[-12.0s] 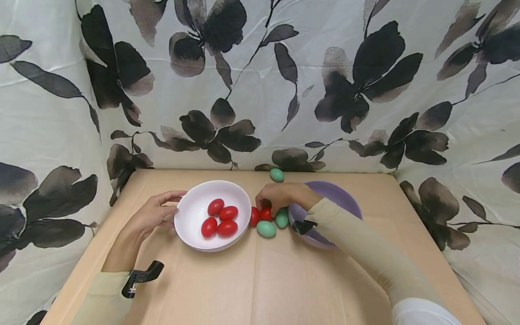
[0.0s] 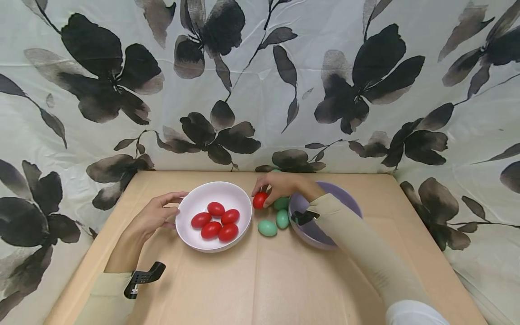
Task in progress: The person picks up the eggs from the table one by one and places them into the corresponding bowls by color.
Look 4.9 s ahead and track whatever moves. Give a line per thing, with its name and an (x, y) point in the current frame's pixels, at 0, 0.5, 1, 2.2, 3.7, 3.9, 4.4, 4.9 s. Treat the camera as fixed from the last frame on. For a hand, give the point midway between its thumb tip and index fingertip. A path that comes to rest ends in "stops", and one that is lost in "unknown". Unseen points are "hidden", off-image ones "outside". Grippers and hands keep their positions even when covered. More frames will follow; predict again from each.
red egg: (260, 200) (261, 196) (259, 195) (244, 200) (239, 216) stops
right hand: (257, 203) (258, 199) (256, 198) (240, 202) (234, 215) (233, 213) (234, 202) (251, 197)

